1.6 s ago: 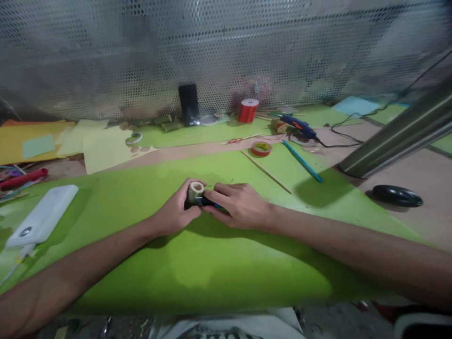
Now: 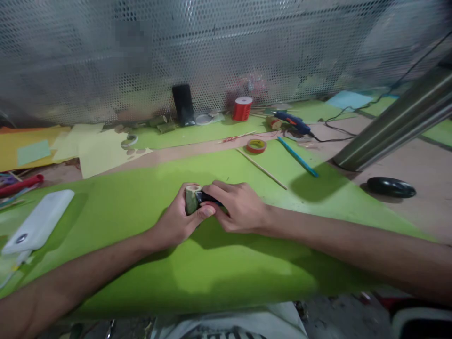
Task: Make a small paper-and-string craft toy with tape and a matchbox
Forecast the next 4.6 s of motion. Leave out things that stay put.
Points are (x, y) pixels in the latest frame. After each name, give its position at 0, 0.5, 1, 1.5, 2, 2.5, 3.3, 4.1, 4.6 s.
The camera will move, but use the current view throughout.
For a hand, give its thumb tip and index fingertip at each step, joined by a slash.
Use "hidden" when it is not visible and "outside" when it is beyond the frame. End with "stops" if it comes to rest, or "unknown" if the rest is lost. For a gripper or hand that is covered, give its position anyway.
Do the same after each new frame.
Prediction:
right hand: (208, 204)/(202, 195) (206, 206)/(201, 194) (209, 209)/(201, 193) (211, 210)/(202, 193) (211, 210)/(210, 202) (209, 206)/(210, 199) (209, 205)/(210, 199) (209, 210)/(211, 203) (207, 205)/(209, 198)

